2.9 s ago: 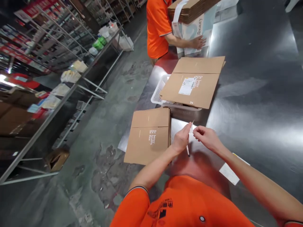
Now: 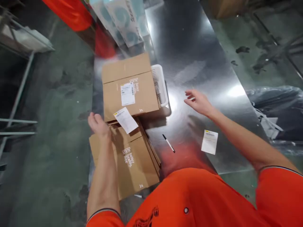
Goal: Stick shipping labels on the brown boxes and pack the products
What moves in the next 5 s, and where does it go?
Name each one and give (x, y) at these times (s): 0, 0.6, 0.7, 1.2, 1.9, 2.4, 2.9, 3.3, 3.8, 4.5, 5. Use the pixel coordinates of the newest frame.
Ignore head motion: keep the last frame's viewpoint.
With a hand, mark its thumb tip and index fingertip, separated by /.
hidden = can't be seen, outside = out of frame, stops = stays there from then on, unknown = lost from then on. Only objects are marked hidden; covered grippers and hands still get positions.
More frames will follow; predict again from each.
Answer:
folded strip of shipping labels: (210, 142) (200, 151) (196, 151) (171, 168) (133, 159) (139, 176) (142, 199) (143, 193) (134, 197) (119, 182) (124, 179)
black and white pen: (169, 143) (169, 143) (169, 143) (169, 143) (169, 143) (169, 143) (169, 143) (169, 143) (169, 143) (153, 144) (102, 178)
right hand: (184, 104)/(184, 97) (202, 140)/(200, 140) (199, 140)/(196, 137) (169, 154)/(171, 153) (179, 145)/(178, 150) (153, 120)/(147, 122) (148, 105)/(146, 104) (134, 184)/(145, 177) (119, 177)/(128, 171) (153, 140)/(153, 135) (94, 174)/(99, 169)

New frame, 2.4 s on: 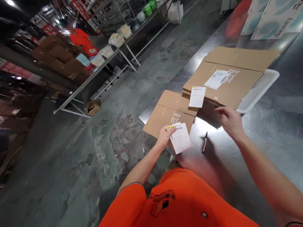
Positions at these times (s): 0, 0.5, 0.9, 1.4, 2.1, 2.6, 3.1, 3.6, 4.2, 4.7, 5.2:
folded strip of shipping labels: (179, 137) (171, 150) (174, 149) (165, 145) (156, 131) stops
black and white pen: (205, 143) (205, 143) (205, 143) (205, 143) (201, 132) (164, 118) (165, 119) (164, 120) (166, 120) (167, 120) (169, 120)
left hand: (177, 130)/(172, 132) (171, 139)/(167, 142) (163, 136)/(165, 144) (165, 147)/(166, 147) (156, 123)/(153, 114) (160, 131)/(159, 125) stops
right hand: (222, 117)/(216, 114) (235, 102)/(230, 100) (179, 137)/(183, 142) (172, 126)/(174, 130) (203, 130)/(205, 127) (159, 113)/(159, 113) (159, 117)/(161, 116) (158, 118)/(160, 119) (160, 118)/(160, 118) stops

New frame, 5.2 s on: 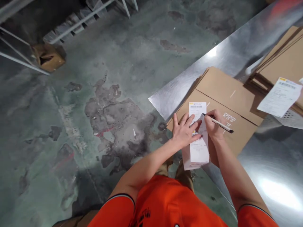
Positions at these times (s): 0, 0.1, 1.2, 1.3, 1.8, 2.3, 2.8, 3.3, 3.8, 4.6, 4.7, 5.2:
folded strip of shipping labels: (197, 137) (197, 137) (196, 151) (202, 161) (251, 185) (284, 223) outside (272, 226) (250, 213) (250, 224) (244, 224) outside
black and white pen: (218, 123) (219, 123) (286, 142) (293, 144) (272, 141) (255, 138) (242, 137) stops
left hand: (201, 134)/(199, 123) (201, 134)/(199, 123) (190, 138)/(194, 131) (192, 142)/(199, 135) (237, 199)/(224, 166) (285, 214)/(264, 204) outside (285, 208)/(265, 204) (264, 194)/(237, 189) (260, 206)/(232, 199) (248, 207)/(222, 202) outside/(230, 213)

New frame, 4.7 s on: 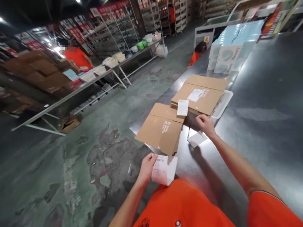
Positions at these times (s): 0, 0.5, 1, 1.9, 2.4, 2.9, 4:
folded strip of shipping labels: (164, 170) (160, 168) (155, 174) (132, 157) (127, 154) (134, 143) (145, 141)
white shipping label sheet: hidden hidden hidden (149, 152) (159, 130) (159, 129) (162, 130)
left hand: (159, 155)/(154, 163) (157, 158)/(156, 166) (155, 167)/(155, 171) (129, 158)/(140, 154) (123, 154)/(136, 149) (137, 139)/(138, 138) (143, 137)/(148, 131)
right hand: (198, 118)/(198, 121) (163, 155)/(165, 157) (153, 164)/(155, 166) (148, 146)/(154, 152) (160, 128)/(164, 125) (159, 125)/(162, 121) (168, 127)/(168, 126)

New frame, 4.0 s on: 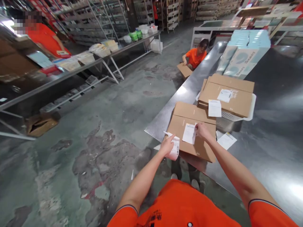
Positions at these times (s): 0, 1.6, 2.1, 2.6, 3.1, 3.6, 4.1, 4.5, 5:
folded strip of shipping labels: (173, 146) (174, 146) (173, 147) (174, 146) (173, 146) (173, 146) (183, 143) (200, 145) (204, 148)
white shipping label sheet: (190, 133) (191, 132) (191, 133) (191, 133) (190, 133) (189, 135) (257, 136) (251, 136) (221, 128)
left hand: (172, 142)/(174, 135) (173, 142)/(175, 134) (172, 142)/(175, 134) (173, 142)/(175, 134) (172, 142)/(175, 133) (172, 141)/(175, 134) (184, 137)/(186, 129) (201, 133)/(201, 123) (211, 125)/(211, 124)

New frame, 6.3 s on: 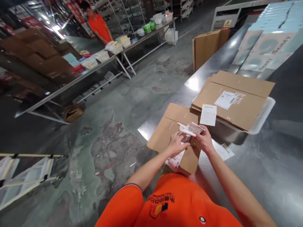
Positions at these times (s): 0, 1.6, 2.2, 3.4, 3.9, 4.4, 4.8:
folded strip of shipping labels: (178, 151) (172, 166) (172, 166) (119, 178) (164, 174) (174, 146) (174, 147)
white shipping label sheet: (195, 129) (158, 174) hidden (130, 168) (170, 133) (175, 118) (180, 125)
left hand: (189, 144)/(188, 135) (145, 178)/(147, 175) (165, 174)/(165, 174) (114, 174)/(120, 175) (166, 158)/(167, 155) (175, 144)/(179, 137) (177, 142)/(178, 141)
right hand: (193, 131)/(197, 128) (153, 177)/(157, 172) unknown

